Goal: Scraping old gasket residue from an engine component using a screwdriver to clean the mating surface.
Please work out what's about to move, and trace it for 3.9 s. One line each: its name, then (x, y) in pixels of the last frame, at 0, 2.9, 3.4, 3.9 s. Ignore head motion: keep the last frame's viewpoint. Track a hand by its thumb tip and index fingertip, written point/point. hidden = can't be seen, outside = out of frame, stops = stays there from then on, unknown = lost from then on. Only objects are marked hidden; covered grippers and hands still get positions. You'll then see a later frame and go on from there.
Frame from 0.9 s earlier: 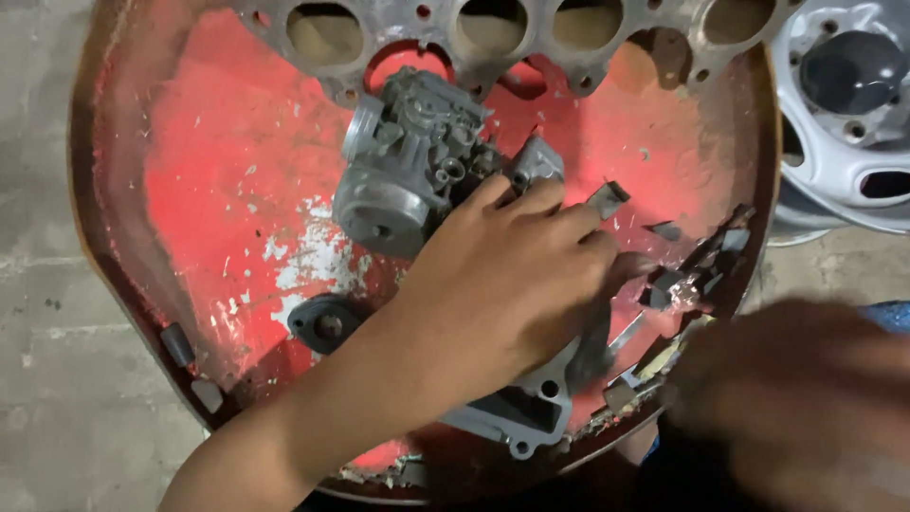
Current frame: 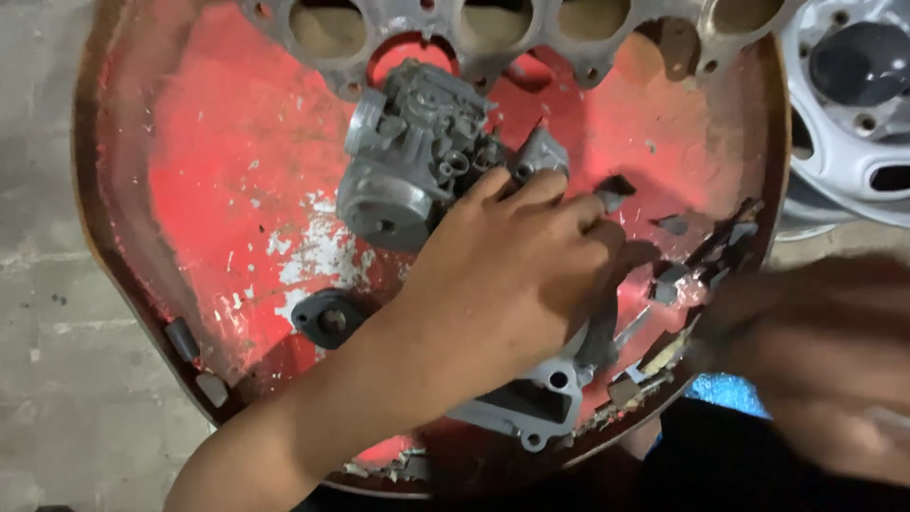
long metal scraping tool: (754, 367) hidden (724, 382) (711, 407)
left hand: (592, 288)/(596, 269) (607, 265)/(593, 266) (570, 278)/(612, 262) (569, 278)/(595, 267)

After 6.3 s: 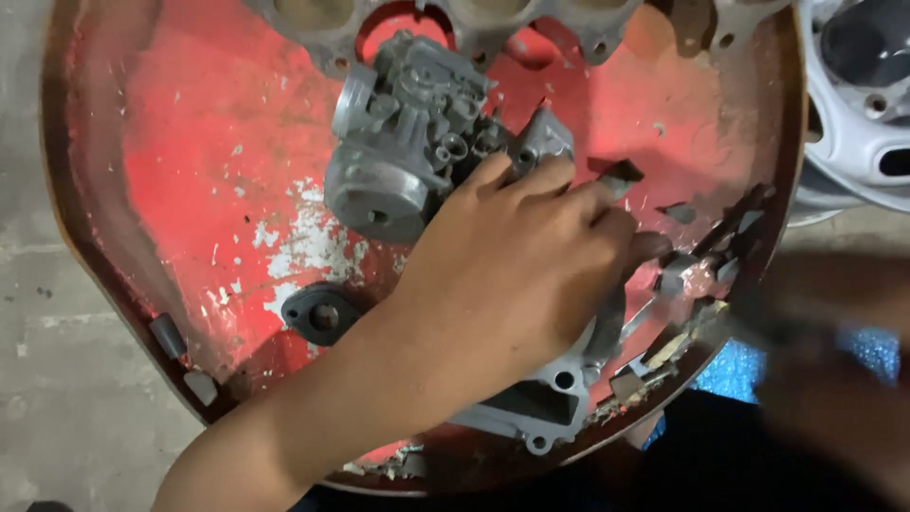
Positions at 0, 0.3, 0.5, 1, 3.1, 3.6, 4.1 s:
long metal scraping tool: (768, 327) (767, 325) (750, 305) (712, 384) hidden hidden hidden
left hand: (582, 274)/(602, 251) (605, 252)/(592, 252) (584, 261)/(590, 258) (578, 264)/(592, 254) (646, 237)/(584, 251) (590, 260)/(584, 259) (560, 269)/(575, 269)
right hand: (745, 387)/(739, 388) (772, 375)/(728, 325) (763, 350)/(740, 322) (756, 406)/(719, 382) unknown

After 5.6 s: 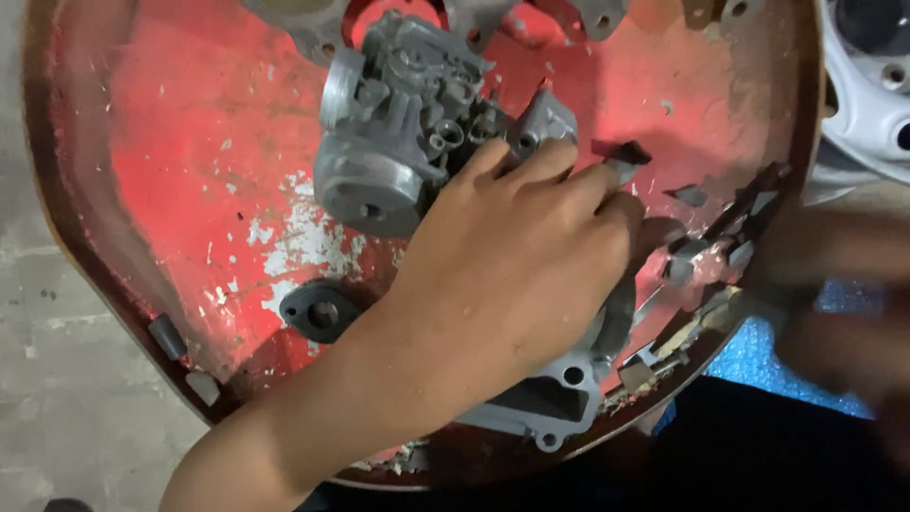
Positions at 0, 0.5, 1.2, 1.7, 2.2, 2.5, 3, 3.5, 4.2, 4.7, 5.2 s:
long metal scraping tool: (768, 306) (758, 315) (745, 329) (743, 342) (740, 360) (759, 345) (812, 335) (783, 348) (839, 389) (842, 404) (804, 359)
left hand: (575, 248)/(581, 260) (565, 253)/(579, 263) (596, 245)/(594, 250) (657, 244)/(601, 243) (602, 266)/(598, 251) (601, 253)/(592, 254) (665, 239)/(614, 243) (628, 241)/(586, 262) (659, 241)/(596, 251) (611, 251)/(594, 248) (583, 263)/(606, 241)

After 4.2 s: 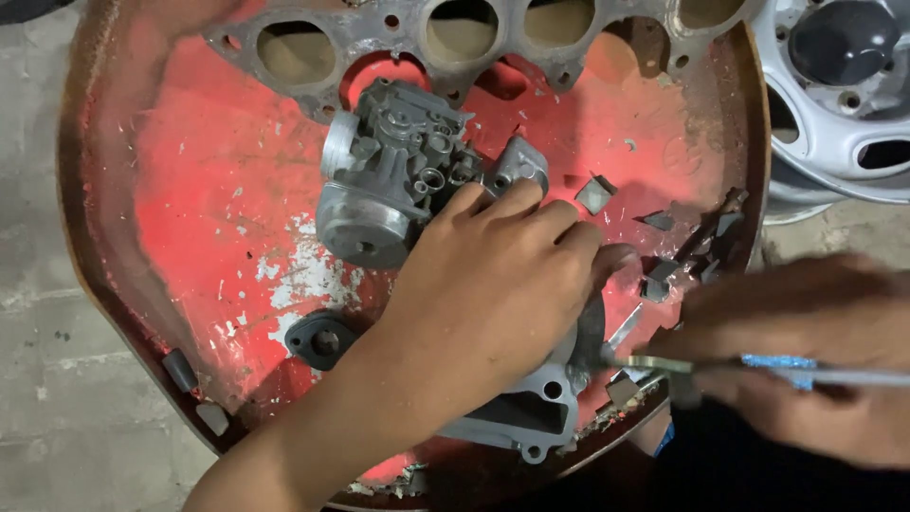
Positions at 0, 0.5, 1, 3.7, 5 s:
long metal scraping tool: (768, 371) (781, 388) (758, 352) hidden (761, 406)
left hand: (614, 251)/(563, 263) (576, 263)/(563, 261) (554, 275)/(573, 254) (613, 248)/(557, 262) (595, 257)/(565, 261)
right hand: (701, 371)/(643, 379) (712, 349)/(671, 305) (718, 370)/(671, 311) unknown

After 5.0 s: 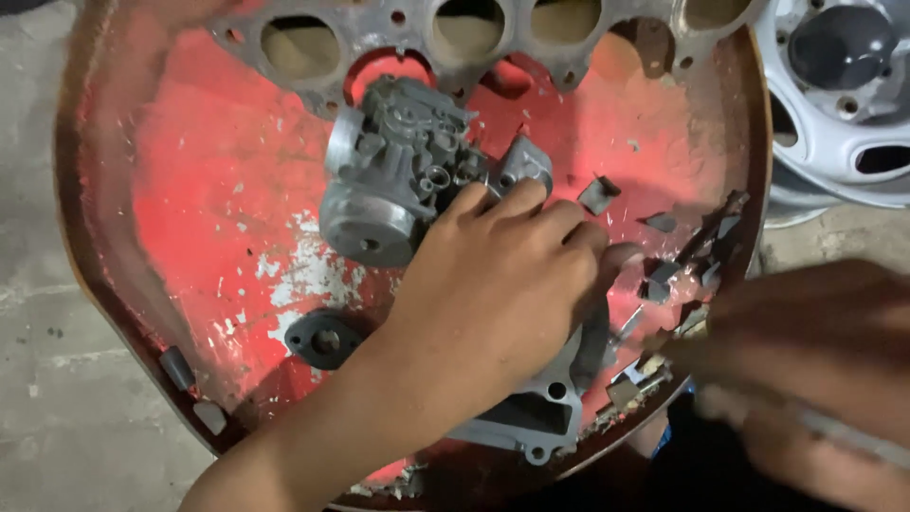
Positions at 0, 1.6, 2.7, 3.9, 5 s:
long metal scraping tool: (775, 405) (772, 341) (753, 427) (765, 380) (748, 387)
left hand: (607, 256)/(575, 260) (558, 265)/(580, 263) (565, 252)/(557, 274) (589, 257)/(563, 269) (608, 252)/(561, 267)
right hand: (701, 389)/(649, 360) (802, 302)/(733, 293) (708, 436)/(641, 408) (737, 380)/(679, 342) (737, 368)/(726, 413)

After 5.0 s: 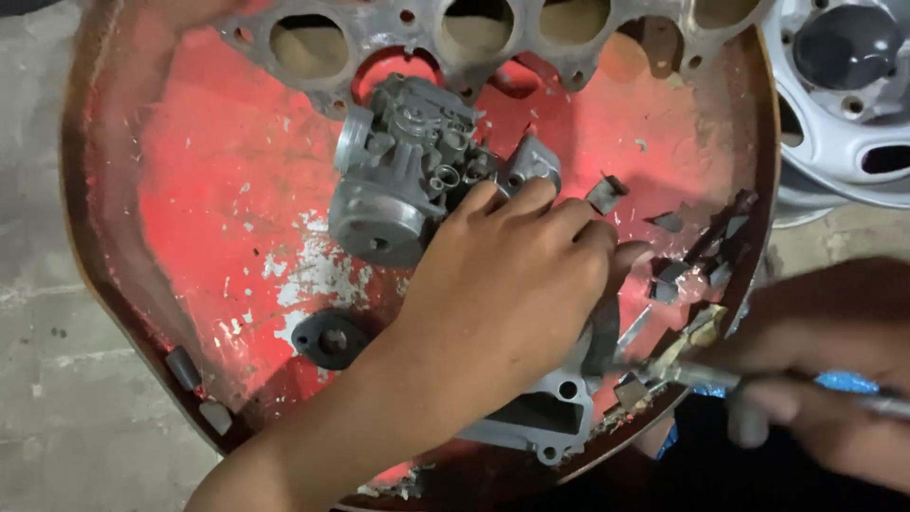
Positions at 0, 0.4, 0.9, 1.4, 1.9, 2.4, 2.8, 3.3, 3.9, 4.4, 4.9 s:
long metal scraping tool: (768, 387) (775, 343) (784, 361) (771, 293) (760, 376) (781, 306) (760, 382) (779, 342) (768, 369) (756, 423) (770, 368)
left hand: (626, 248)/(575, 264) (631, 244)/(573, 274) (620, 247)/(574, 271) (611, 244)/(572, 268) (587, 247)/(570, 274) (632, 247)/(575, 270) (614, 252)/(574, 267) (639, 251)/(574, 268) (603, 251)/(575, 271) (643, 247)/(576, 271) (647, 242)/(576, 271)
right hand: (757, 367)/(744, 413) (737, 330)/(739, 379) (761, 330)/(759, 387) (763, 307)/(755, 355) (768, 355)/(710, 363) (771, 307)/(727, 280) (769, 362)/(724, 376) (769, 335)/(734, 355) (768, 358)/(731, 387) (749, 416)/(691, 399) (720, 377)/(711, 387)

